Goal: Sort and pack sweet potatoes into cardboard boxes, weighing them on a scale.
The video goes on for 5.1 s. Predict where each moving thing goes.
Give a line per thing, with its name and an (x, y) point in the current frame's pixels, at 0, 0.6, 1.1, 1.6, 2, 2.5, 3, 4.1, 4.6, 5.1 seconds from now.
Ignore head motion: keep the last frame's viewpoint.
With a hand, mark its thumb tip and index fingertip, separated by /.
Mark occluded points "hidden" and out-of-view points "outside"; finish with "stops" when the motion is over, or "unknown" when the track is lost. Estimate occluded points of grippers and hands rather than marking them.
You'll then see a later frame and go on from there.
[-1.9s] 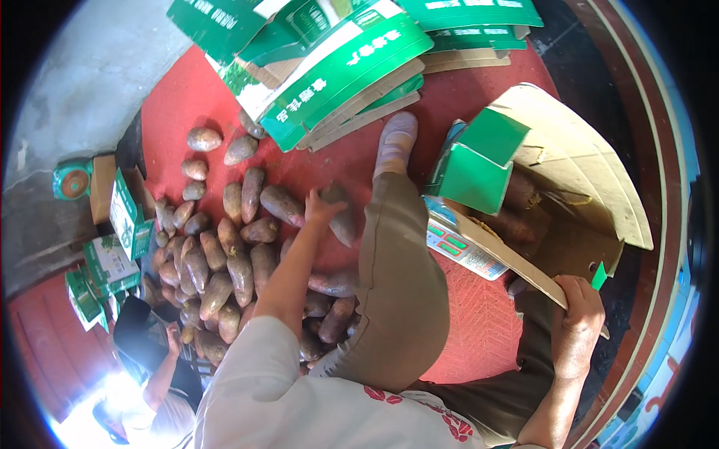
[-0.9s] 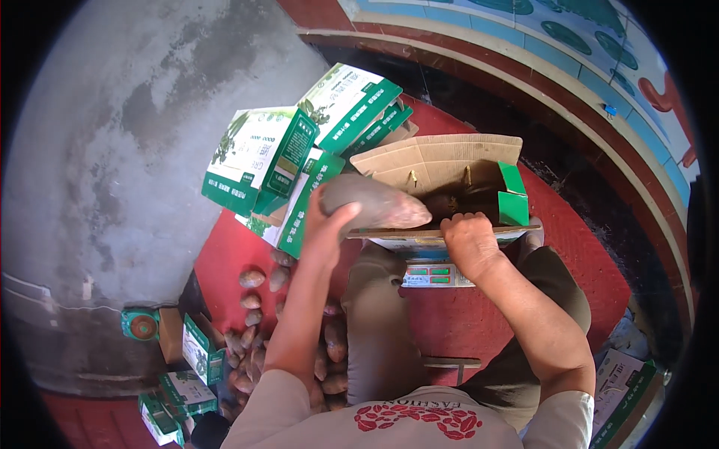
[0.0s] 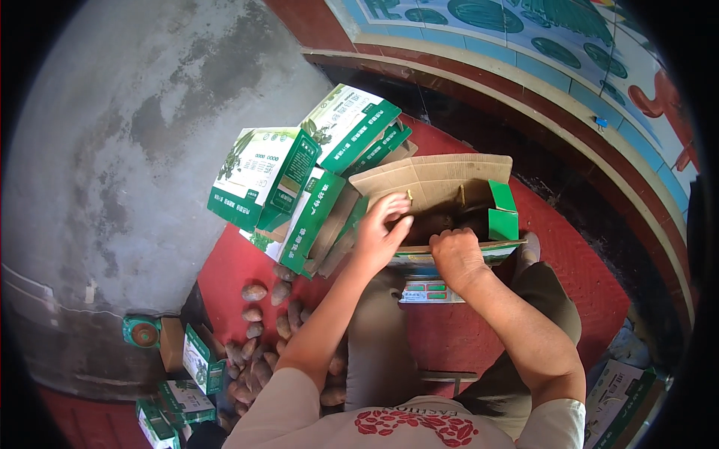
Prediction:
open green and white cardboard box: (438, 213) (431, 220) (425, 226) (420, 226) (421, 227) (421, 226) (427, 222) (432, 219) stops
long brown sweet potato: hidden hidden (298, 374) (298, 374) (296, 373) (299, 369) (297, 369) (303, 268) (386, 215) (420, 231)
left hand: (411, 220)/(405, 197) (330, 357)/(324, 352) (344, 361)/(331, 358) (334, 355)/(319, 348) (311, 366)/(288, 363) (317, 372)/(293, 364) (316, 375)/(293, 360) (283, 286)/(274, 273) (397, 223)/(374, 194) (426, 243)/(420, 213)
right hand: (445, 256)/(444, 250) (457, 247)/(454, 244) (464, 237)/(463, 237) (464, 238)/(463, 234) (465, 238)/(463, 235) (463, 238)/(462, 237) (462, 238)/(463, 237) (454, 250)/(452, 249) (448, 255)/(447, 250) (447, 255)/(445, 250)

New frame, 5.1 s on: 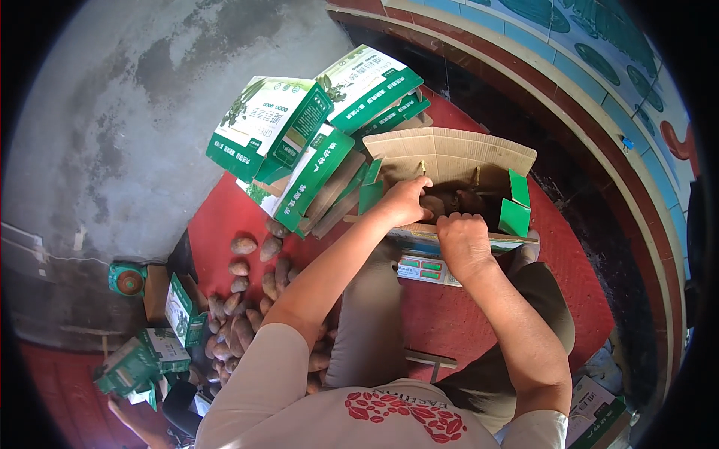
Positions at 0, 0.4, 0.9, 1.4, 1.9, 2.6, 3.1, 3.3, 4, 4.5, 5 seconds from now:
open green and white cardboard box: (447, 193) (444, 197) (438, 203) (431, 205) (428, 203) (428, 204) (424, 205) (428, 202) (440, 201) (445, 197) (447, 195)
small sweet potato: hidden hidden hidden hidden hidden hidden hidden (335, 347) (245, 207) (186, 247) (186, 247)
long reddish sweet potato: (295, 330) (295, 330) (295, 330) (295, 330) (295, 330) (295, 330) (295, 330) (295, 330) (299, 314) (302, 202) (428, 194)
left hand: (432, 220)/(430, 187) (353, 212)/(347, 196) (310, 299)/(306, 297) (352, 337)/(353, 329) (332, 351)/(329, 341) (327, 371)/(325, 356) (328, 367)/(328, 358) (334, 359)/(327, 342) (317, 319)/(295, 312) (299, 211)/(285, 189) (439, 208)/(427, 184)
right hand: (452, 236)/(451, 231) (455, 234)/(454, 232) (466, 228)/(463, 227) (471, 224)/(470, 223) (471, 223)/(470, 222) (471, 222)/(472, 219) (469, 222)/(469, 219) (472, 222)/(471, 220) (469, 226)/(466, 226) (461, 233)/(459, 229) (455, 231)/(455, 228)

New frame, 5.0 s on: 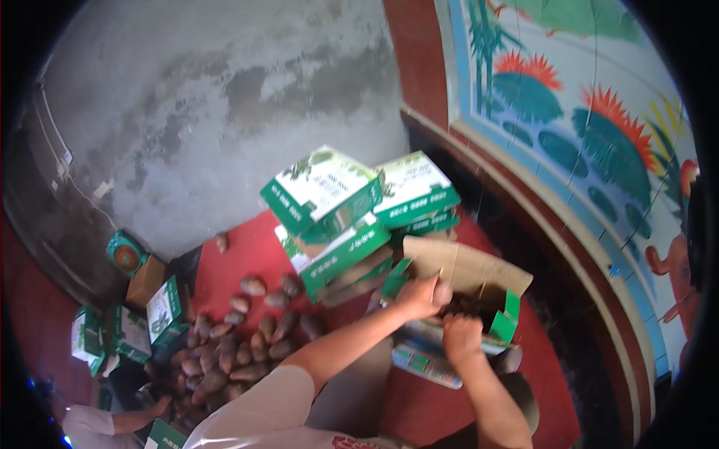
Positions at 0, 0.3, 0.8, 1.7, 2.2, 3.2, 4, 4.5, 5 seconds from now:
dark brown sweet potato: hidden hidden hidden (324, 387) (318, 345) (413, 302) stops
left hand: (445, 306)/(441, 285) (399, 293)/(397, 276) (324, 389)/(322, 383) (326, 391)/(322, 384) (313, 349)/(312, 346) (391, 282)/(389, 258) unknown

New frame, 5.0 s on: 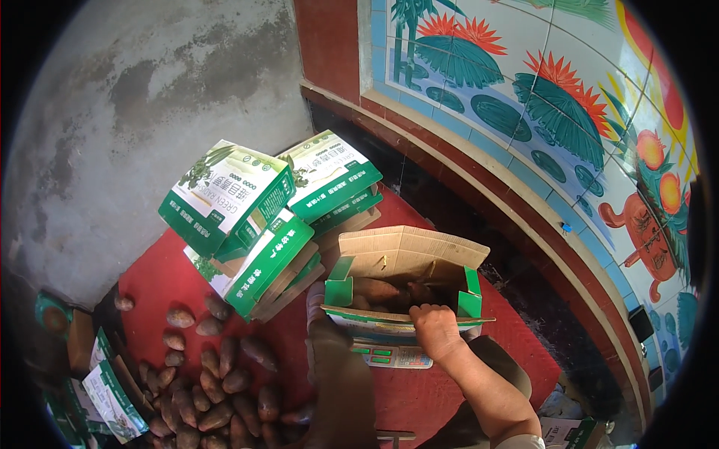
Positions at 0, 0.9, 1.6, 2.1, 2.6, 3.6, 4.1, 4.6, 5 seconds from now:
plump brown sweet potato: hidden hidden hidden hidden hidden (389, 285) (399, 287) (400, 300) (400, 300)
right hand: (422, 323)/(421, 321) (422, 324)/(420, 321) (424, 325)/(422, 323) (420, 325)/(418, 323) (409, 324)/(407, 320) (405, 325)/(404, 321) (407, 327)/(406, 323) (411, 328)/(409, 323) (413, 324)/(411, 321)

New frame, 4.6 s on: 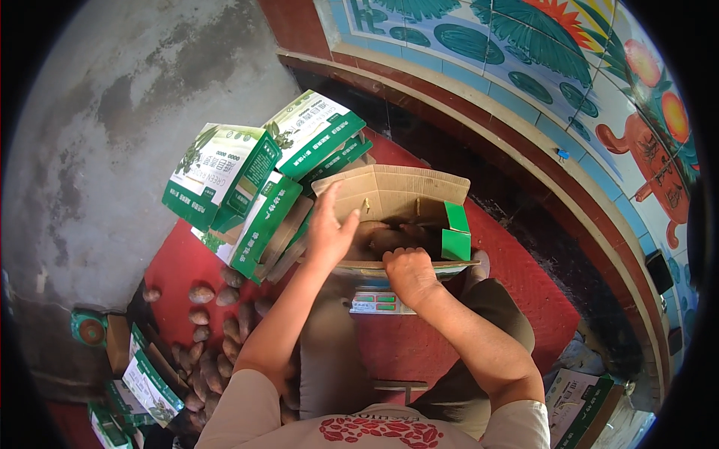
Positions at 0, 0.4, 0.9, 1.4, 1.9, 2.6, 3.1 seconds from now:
open green and white cardboard box: (393, 228) (387, 230) (388, 232) (377, 238) (383, 233) (388, 241) (463, 283)
left hand: (357, 213)/(340, 183) (278, 272)/(270, 263) (267, 315)/(260, 308) (323, 246)/(302, 228) (370, 274)/(361, 256) (363, 282)/(355, 282) (423, 314)/(418, 316)
right hand: (397, 270)/(396, 265) (399, 266)/(398, 262) (398, 266)/(406, 258) (389, 251)/(405, 247) (424, 192)/(417, 168) (420, 202)/(424, 205) (505, 247)/(511, 251)

